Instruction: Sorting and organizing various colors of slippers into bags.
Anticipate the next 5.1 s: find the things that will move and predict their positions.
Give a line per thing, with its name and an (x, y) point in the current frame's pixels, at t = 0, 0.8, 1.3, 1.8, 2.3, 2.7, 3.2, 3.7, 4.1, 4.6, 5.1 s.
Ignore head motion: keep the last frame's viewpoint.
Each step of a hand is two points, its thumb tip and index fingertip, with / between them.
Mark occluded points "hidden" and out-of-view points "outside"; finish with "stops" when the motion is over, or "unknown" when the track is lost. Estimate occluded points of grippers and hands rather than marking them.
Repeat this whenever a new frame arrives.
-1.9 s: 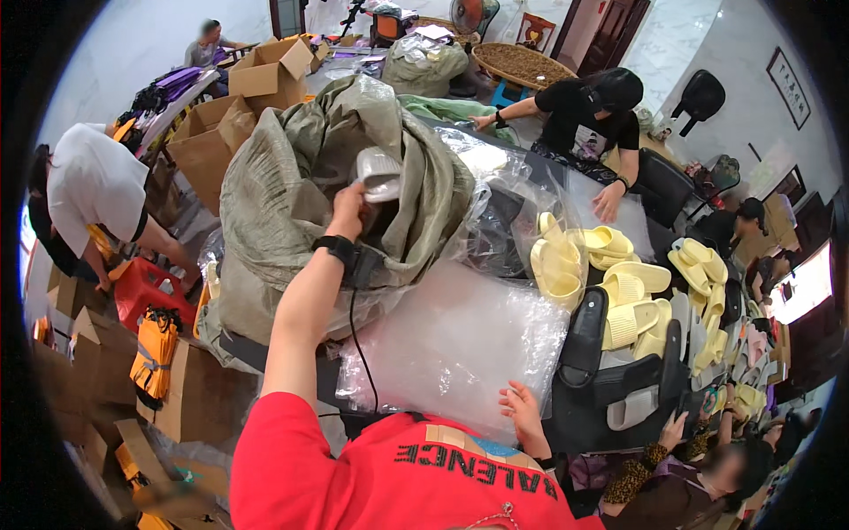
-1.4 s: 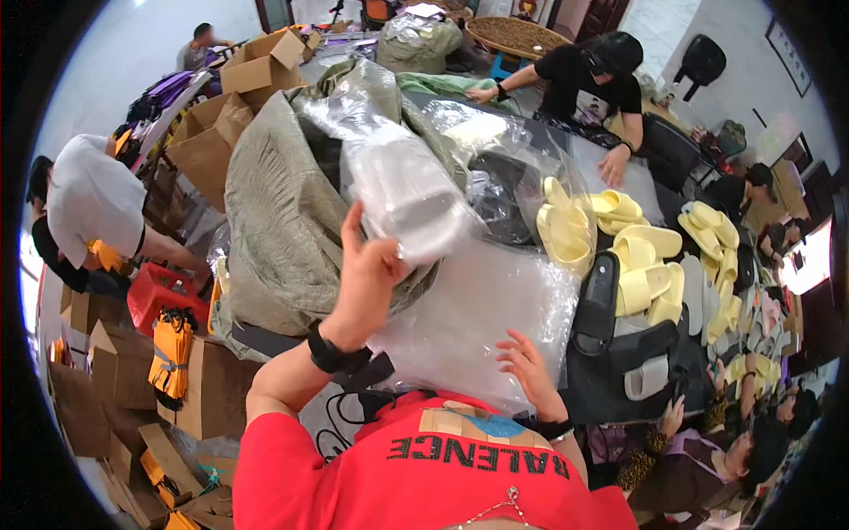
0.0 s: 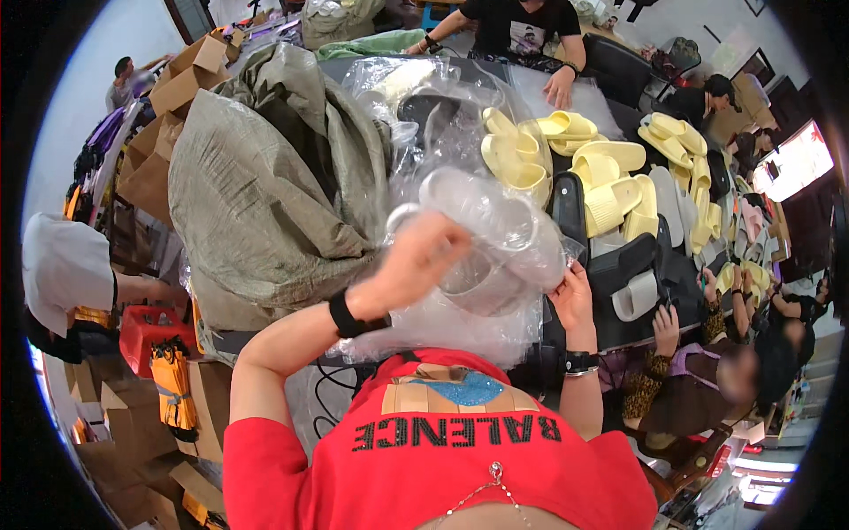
pair of light grey slippers: (480, 241) (463, 265) (463, 280) (463, 289) (465, 290) (476, 295) (442, 253) (445, 252) (453, 248) (520, 212) (636, 183)
clear plastic bag: (475, 241) (464, 261) (468, 279) (473, 286) (482, 294) (492, 300) (535, 303) (589, 321) (577, 322) (551, 329) (545, 323)
left hand: (460, 251)/(462, 241) (419, 226)/(413, 226) (417, 251)/(423, 253) (428, 258)/(420, 246) (422, 261)/(415, 257) (445, 274)/(434, 259) (402, 225)/(391, 218) (401, 233)/(389, 203) (444, 257)/(449, 239) (527, 195)/(532, 181) (532, 265)/(550, 224)
right hand: (568, 266)/(567, 257) (536, 275)/(536, 267) (537, 278)/(543, 267) (558, 275)/(549, 274) (560, 296)/(549, 298) (554, 308)/(548, 308) (613, 319)/(609, 324) (663, 343)/(658, 351) (653, 358)/(645, 355) (620, 358)/(616, 361) (614, 352)/(606, 351)

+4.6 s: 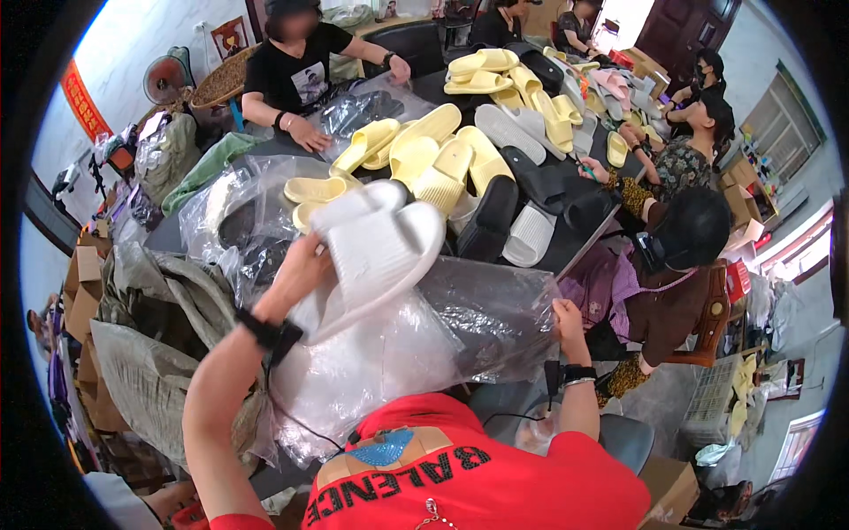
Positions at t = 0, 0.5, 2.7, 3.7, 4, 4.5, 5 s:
pair of light grey slippers: (369, 249) (459, 142) stops
clear plastic bag: (471, 322) (457, 324) (357, 337) (360, 333) (349, 332) stops
left hand: (335, 247)/(336, 230) (404, 288)/(393, 244) (356, 346)/(347, 307) (376, 315)/(369, 286) (350, 316)/(348, 287) (340, 375)/(326, 341) (303, 378)/(276, 355)
right hand: (554, 300)/(553, 305) (540, 302)/(532, 306) (438, 353)/(429, 331) (432, 358)/(432, 352) (372, 389)/(359, 357) (377, 405)/(352, 359) (379, 410)/(354, 361)

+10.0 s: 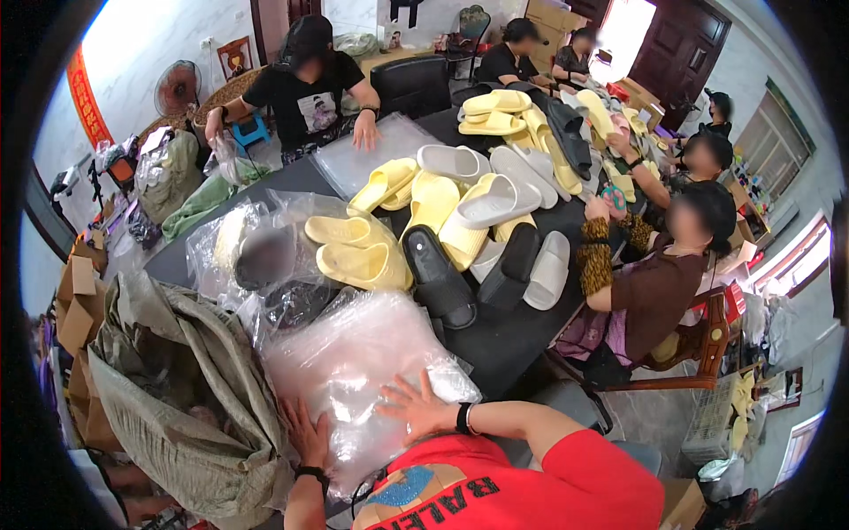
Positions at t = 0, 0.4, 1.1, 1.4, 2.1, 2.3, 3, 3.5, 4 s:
left hand: (322, 419)/(298, 399) (321, 420)/(298, 399) (377, 448)/(363, 415) (384, 454)/(374, 422) (221, 415)/(202, 392) (221, 404)/(209, 392) (217, 400)/(204, 390) (168, 386)/(157, 378) unknown

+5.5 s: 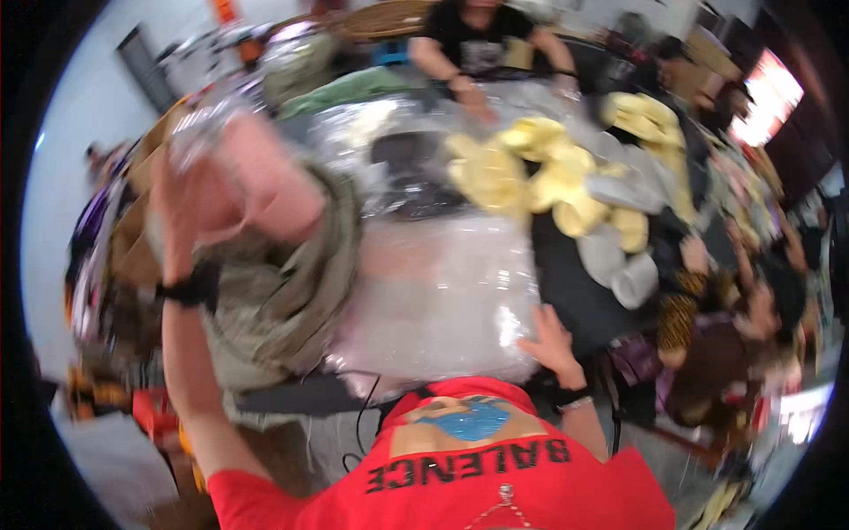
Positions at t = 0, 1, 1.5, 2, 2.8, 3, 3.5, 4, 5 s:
pair of pink slippers: (249, 183) (463, 293) (453, 295) (454, 297) (461, 296) (465, 299) (473, 311) (457, 307) (437, 324)
clear plastic bag: (241, 170) (463, 293) (444, 297) (434, 299) (441, 301) (443, 302) (445, 314) (455, 306) (463, 300)
left hand: (197, 165)/(186, 150) (393, 287)/(390, 275) (388, 321)/(387, 293) (348, 294)/(353, 293) (411, 307)/(422, 286) (429, 316)/(438, 297) (451, 340)/(453, 322) (444, 320)/(450, 299) (417, 336)/(416, 331)
right hand: (521, 344)/(536, 309) (501, 319)/(521, 300) (517, 310)/(526, 292) (518, 314)/(518, 317) (520, 328)/(519, 325) (523, 328)/(520, 319) (528, 341)/(529, 324) (519, 342)/(520, 318) (502, 271)/(504, 264)

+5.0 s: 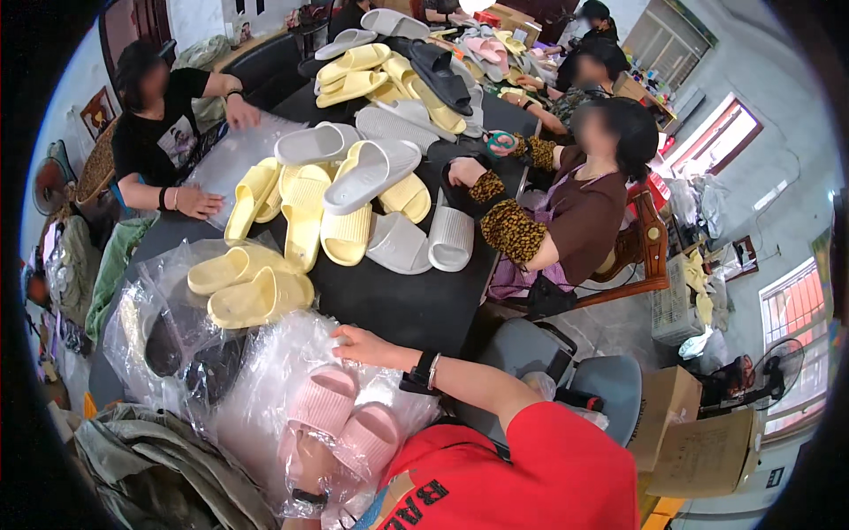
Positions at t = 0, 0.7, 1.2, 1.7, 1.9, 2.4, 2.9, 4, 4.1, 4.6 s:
pair of pink slippers: (338, 427) (322, 446) (314, 451) (234, 486) (181, 525) (317, 392) (283, 412) (282, 446) (282, 445) (344, 411)
clear plastic bag: (332, 404) (326, 396) (329, 394) (325, 391) (325, 396) (314, 413) (331, 422) (321, 407) stops
left hand: (335, 450)/(331, 446) (315, 463)/(314, 458) (322, 467)/(312, 460) (234, 496)/(221, 482) outside/(200, 526) (313, 397)/(299, 378) (282, 418)/(279, 406) (284, 454)/(275, 440) (285, 454)/(274, 437) (343, 431)/(344, 417)
right hand: (335, 353)/(332, 340) (360, 306)/(362, 316) (363, 304)/(362, 304) (420, 336)/(413, 323) (418, 332)/(408, 326) (383, 390)/(369, 380) (386, 412)/(368, 395) (393, 435)/(361, 405) (392, 433)/(361, 404) (387, 398)/(369, 372)

